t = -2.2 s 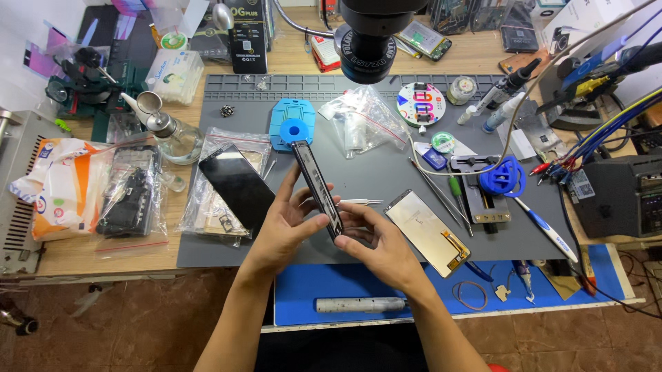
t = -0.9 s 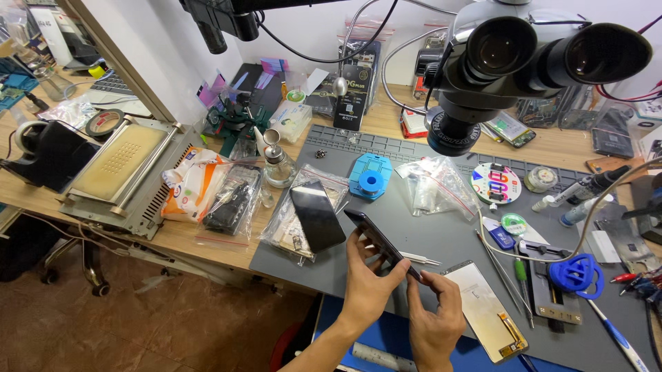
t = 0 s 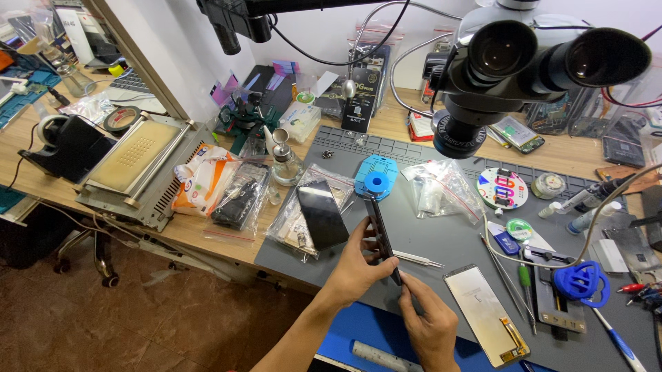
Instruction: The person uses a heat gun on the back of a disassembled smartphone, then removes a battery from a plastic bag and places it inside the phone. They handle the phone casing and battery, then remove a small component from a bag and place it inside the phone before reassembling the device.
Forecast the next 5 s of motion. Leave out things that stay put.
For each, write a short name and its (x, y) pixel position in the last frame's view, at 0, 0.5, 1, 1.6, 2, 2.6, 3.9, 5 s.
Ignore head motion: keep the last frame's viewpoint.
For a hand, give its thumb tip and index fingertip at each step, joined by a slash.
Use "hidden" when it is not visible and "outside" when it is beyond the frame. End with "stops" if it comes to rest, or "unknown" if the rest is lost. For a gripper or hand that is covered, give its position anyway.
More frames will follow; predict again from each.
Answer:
phone chassis with green circuit board: (382, 238) (384, 239) (386, 239) (402, 237) (410, 240) (415, 235) (396, 234) (387, 242)
dark phone back cover: (384, 237) (387, 239) (390, 239) (404, 237) (413, 241) (409, 234) (390, 233) (388, 240)
left hand: (395, 258)/(382, 219) (398, 272)/(375, 215) (399, 281)/(375, 213) (399, 286)/(397, 214) (398, 287)/(404, 220) (395, 264)/(416, 212) (383, 239)/(391, 190) (371, 215)/(376, 213)
right hand: (405, 291)/(400, 275) (407, 288)/(403, 279) (411, 289)/(410, 279) (403, 292)/(409, 256) (406, 297)/(417, 261) (399, 287)/(427, 256) (384, 286)/(413, 256) (377, 291)/(410, 264)

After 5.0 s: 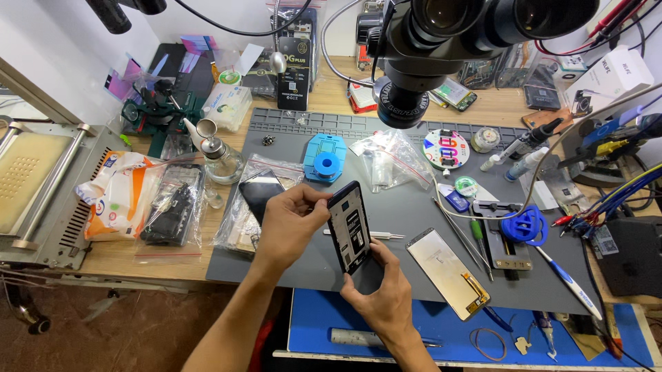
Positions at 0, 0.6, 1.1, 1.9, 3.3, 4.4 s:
phone chassis with green circuit board: (349, 227) (338, 237) (354, 233) (367, 221) (361, 227) (374, 234)
dark phone back cover: (349, 225) (342, 235) (347, 234) (372, 221) (365, 225) (377, 228)
left hand: (327, 203)/(332, 201) (324, 211)/(349, 200) (356, 185)/(366, 190) (371, 253)/(364, 180) (374, 232)/(358, 178) (395, 244)/(383, 223)
right hand: (347, 277)/(375, 244) (352, 285)/(370, 243) (357, 284)/(373, 240) (371, 274)/(361, 231) (357, 251)/(365, 201) (403, 232)/(394, 242)

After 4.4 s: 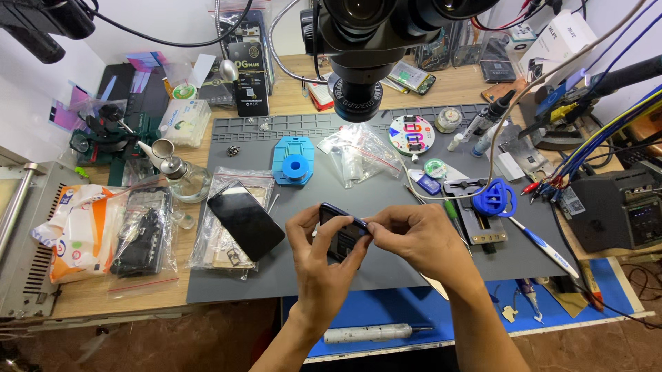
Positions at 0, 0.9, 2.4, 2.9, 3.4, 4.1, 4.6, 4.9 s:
phone chassis with green circuit board: (343, 231) (328, 221) (289, 211) (302, 217) (316, 224) (299, 217) (291, 222) (310, 234)
dark phone back cover: (345, 225) (326, 216) (358, 206) (342, 223) stops
black Samsung battery: hidden hidden (289, 214) (299, 224) (311, 229) (343, 230) (371, 266) (369, 262)
left hand: (366, 238)/(350, 220) (341, 224)/(324, 216) (276, 210)/(289, 188) (278, 208)/(299, 199) (295, 215)/(313, 212) (277, 218)/(293, 210) (267, 216)/(286, 209) (286, 222)/(305, 220)
right hand: (371, 226)/(364, 236) (349, 226)/(343, 212) (365, 215)/(355, 198) (358, 216)/(360, 207) (326, 237)/(320, 252) (347, 235)/(348, 238) (379, 274)/(378, 256) (380, 259)/(369, 248)

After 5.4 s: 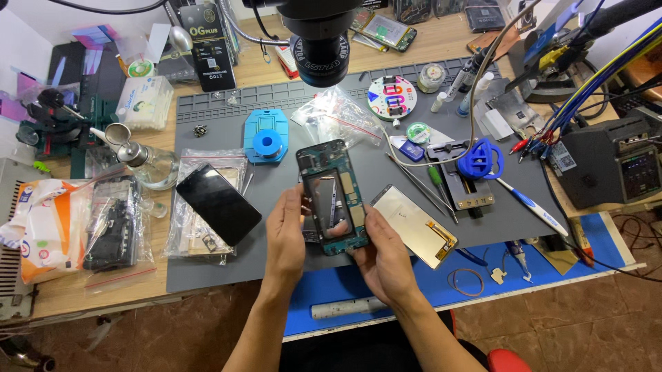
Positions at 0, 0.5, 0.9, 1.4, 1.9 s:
phone chassis with green circuit board: (332, 197) (377, 189) (357, 194) (305, 197) (295, 200)
dark phone back cover: (323, 203) (315, 201) (311, 201) (302, 203) (294, 206)
left hand: (294, 191)/(319, 181) (306, 187)/(291, 176) (297, 180)/(298, 178) (277, 198)/(287, 180) (280, 202)/(275, 182)
right hand: (372, 216)/(350, 203) (413, 209)/(391, 196) (369, 228)/(364, 198) (309, 240)/(324, 195) (301, 238)/(320, 191)

